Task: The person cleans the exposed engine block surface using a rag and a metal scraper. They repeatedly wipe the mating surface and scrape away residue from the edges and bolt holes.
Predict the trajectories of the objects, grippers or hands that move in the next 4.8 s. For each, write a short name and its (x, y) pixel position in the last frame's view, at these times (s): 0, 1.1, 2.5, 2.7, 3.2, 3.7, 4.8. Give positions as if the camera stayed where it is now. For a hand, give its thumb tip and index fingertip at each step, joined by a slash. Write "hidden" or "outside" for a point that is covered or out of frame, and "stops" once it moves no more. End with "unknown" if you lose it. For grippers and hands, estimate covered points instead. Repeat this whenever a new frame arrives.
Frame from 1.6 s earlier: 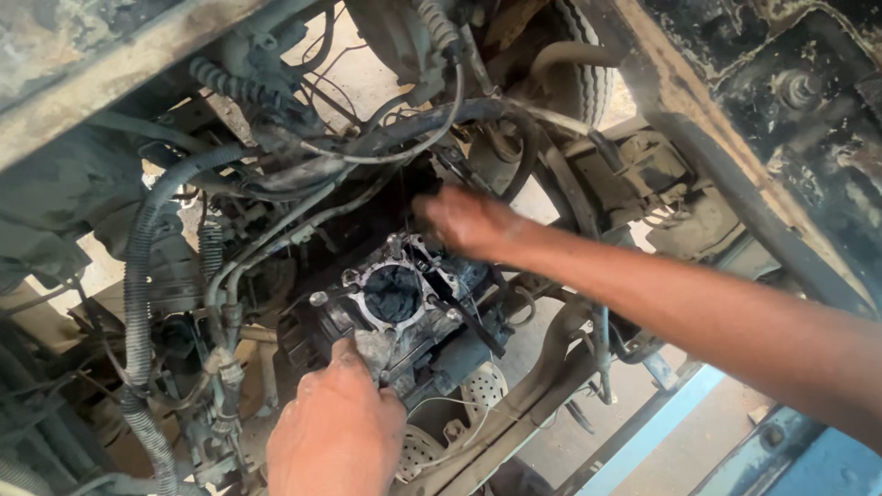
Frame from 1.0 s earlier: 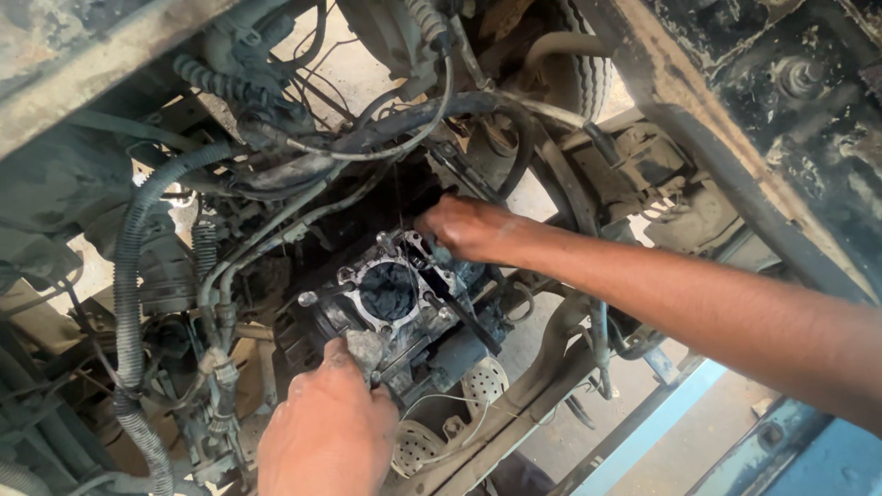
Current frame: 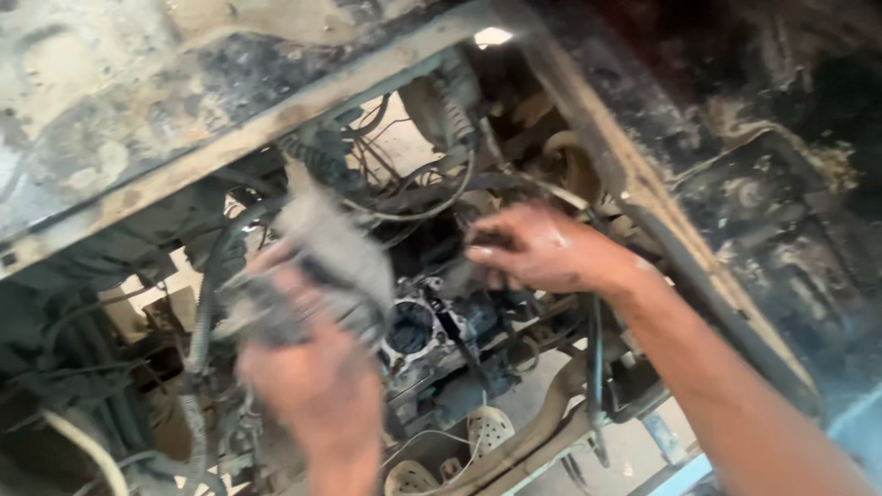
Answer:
grey cleaning rag: (314, 269) (414, 235) (503, 165) (511, 194) (525, 205) (492, 274) (372, 270)
left hand: (305, 271)/(313, 251) (372, 194)/(395, 217) (502, 206)/(473, 174) (491, 203)/(482, 190) (436, 177)/(421, 168) (315, 340)/(293, 340) (321, 342)/(310, 335)
right hand: (470, 254)/(476, 261) (639, 79)/(614, 69) (551, 149)/(529, 162) (559, 133)/(545, 159) (536, 200)/(514, 187) (503, 264)/(513, 266) (394, 269)/(377, 260)

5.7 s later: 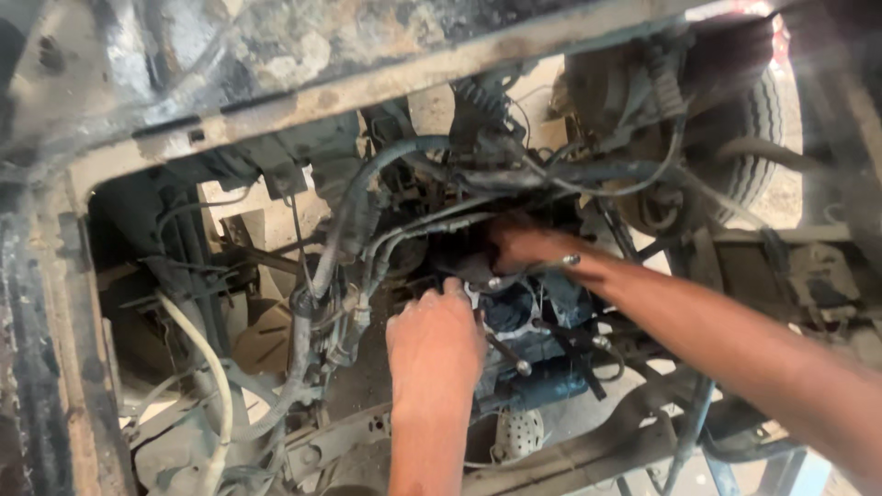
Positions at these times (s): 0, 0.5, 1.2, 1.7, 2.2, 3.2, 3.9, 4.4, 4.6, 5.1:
grey cleaning rag: (469, 259) (482, 257) (515, 260) (574, 269) (536, 284) (552, 287) (517, 291) (537, 288) (563, 264) (515, 287)
right hand: (497, 254)/(495, 238) (498, 261)/(487, 240) (539, 287)/(523, 259) (593, 304)/(587, 292) (593, 275)/(574, 260) (573, 313)/(543, 282) (540, 306)/(514, 288) (552, 293)/(539, 270) (563, 280)/(557, 268) (530, 307)/(509, 292)

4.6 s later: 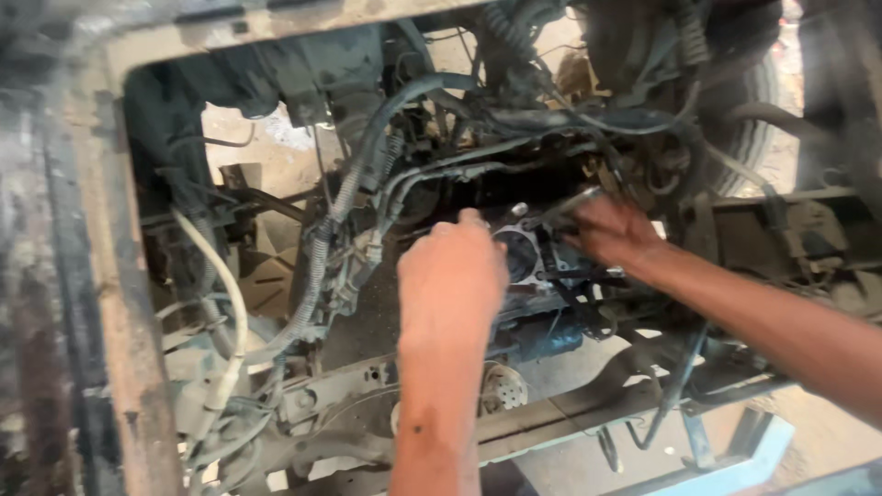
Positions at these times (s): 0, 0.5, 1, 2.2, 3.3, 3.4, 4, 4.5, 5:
grey cleaning rag: (568, 223) (519, 245) (562, 203) (585, 225) (596, 283) (624, 292) (663, 308) (673, 283) (666, 265)
thin metal wire: (556, 319) (556, 319) (556, 319) (556, 319) (556, 319) (563, 299) (590, 216) (601, 201) (707, 180)
metal timing chain: hidden hidden hidden hidden hidden hidden (612, 248) (603, 222) (588, 178)
left hand: (500, 249)/(471, 242) (499, 257)/(469, 249) (502, 251)/(473, 241) (500, 234)/(471, 231) (502, 235)/(473, 233) (506, 239)/(477, 234) (551, 335)/(546, 328) (664, 394)/(645, 397) (626, 65)/(617, 61)
right hand: (567, 239)/(561, 228) (534, 265)/(512, 251) (585, 218)/(569, 195) (595, 247)/(583, 217) (602, 292)/(593, 269) (612, 290)/(607, 261) (654, 314)/(628, 299) (650, 275)/(643, 258) (655, 251)/(645, 243)

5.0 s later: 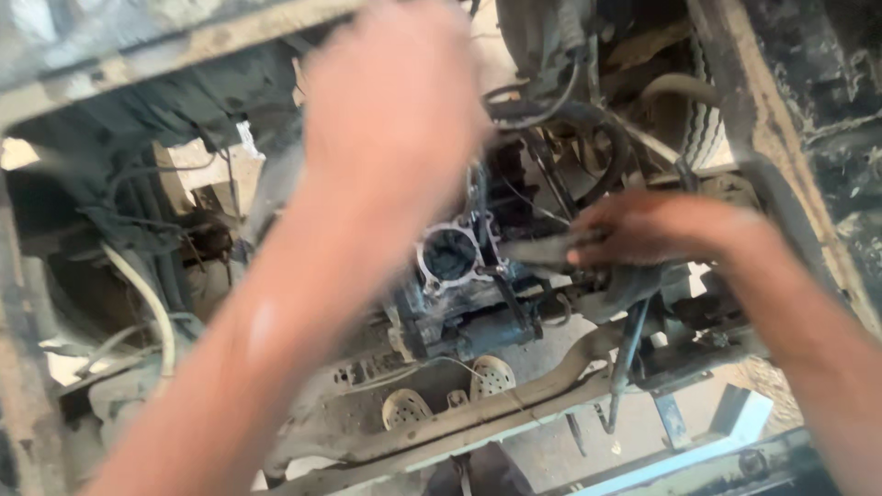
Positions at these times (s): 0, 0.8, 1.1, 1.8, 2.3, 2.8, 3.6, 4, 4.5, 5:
grey cleaning rag: (599, 269) (560, 255) (503, 219) (466, 342) (476, 318) (445, 258) (508, 414) (426, 258) (488, 347) (448, 269)
thin metal wire: (531, 204) (366, 165) (362, 189) (361, 202) (364, 199) (363, 200) (353, 199) (354, 204) (372, 210) (389, 239)
metal timing chain: (478, 193) (453, 174) (443, 179) (453, 188) (450, 190) (448, 186) (438, 191) (439, 188) (443, 186) (459, 190)
left hand: (464, 92)/(458, 87) (309, 202)/(306, 206) (330, 239)/(326, 238) (300, 264)/(313, 239) (308, 261)/(315, 255) (312, 265)/(315, 260) (310, 263)/(314, 243) (311, 261)/(316, 244) (334, 278)/(334, 260) (355, 297)/(356, 251)
right hand: (582, 256)/(583, 246) (560, 255)/(570, 241) (515, 235)/(502, 226) (489, 336)/(485, 335) (470, 356)/(464, 349) (462, 300)/(459, 282) (441, 378)/(442, 366) (456, 293)/(457, 279) (497, 380)/(491, 372) (451, 294)/(439, 260)

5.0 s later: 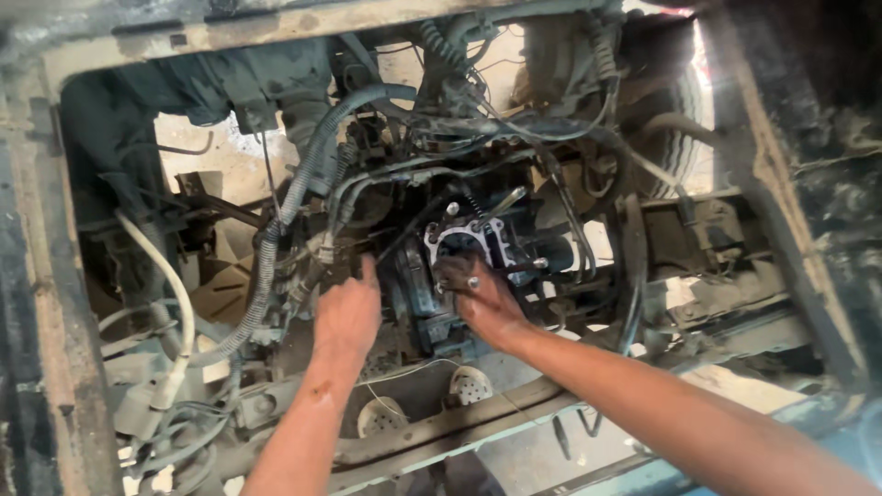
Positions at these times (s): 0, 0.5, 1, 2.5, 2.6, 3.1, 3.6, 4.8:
grey cleaning rag: (455, 273) (466, 285) (464, 285) (473, 291) (469, 288) (460, 306) (462, 304) (451, 307)
thin metal wire: (400, 241) (405, 261) (386, 249) (391, 264) (391, 264) (387, 269) (386, 268) (351, 326)
left hand: (358, 298)/(360, 252) (357, 305)/(369, 273) (340, 291)/(338, 270) (351, 304)/(352, 284) (352, 307)/(353, 284) (359, 315)/(353, 294) (352, 305)/(354, 292) (431, 285)/(409, 251)
right hand: (457, 297)/(445, 264) (483, 309)/(465, 289) (472, 334)/(464, 325) (474, 323)/(472, 320) (475, 328)/(470, 324) (482, 345)/(479, 339) (486, 354)/(482, 343) (515, 316)/(514, 315)

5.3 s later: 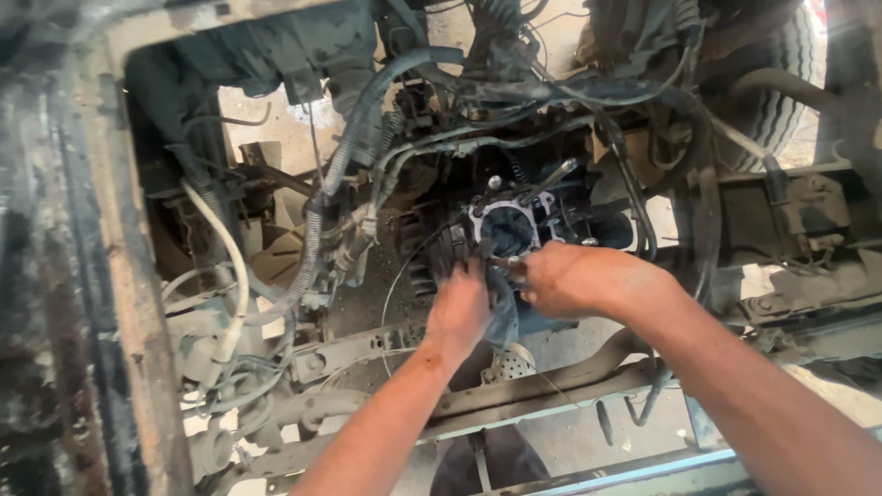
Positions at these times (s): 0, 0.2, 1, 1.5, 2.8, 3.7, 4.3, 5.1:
grey cleaning rag: (489, 289) (497, 386) (486, 308) (491, 274) (487, 277) (497, 290) (485, 283) (480, 269)
left hand: (491, 306)/(476, 279) (491, 343)/(473, 335) (464, 313)/(459, 287) (475, 261)/(461, 245) (470, 310)/(482, 270) (477, 292)/(483, 258) (474, 297)/(476, 277) (474, 301)/(477, 289)
right hand: (528, 298)/(533, 289) (534, 299)/(532, 286) (523, 319)/(519, 293) (505, 274)/(500, 262) (520, 315)/(516, 290) (498, 318)/(505, 267) (500, 327)/(506, 328) (491, 327)/(498, 294)

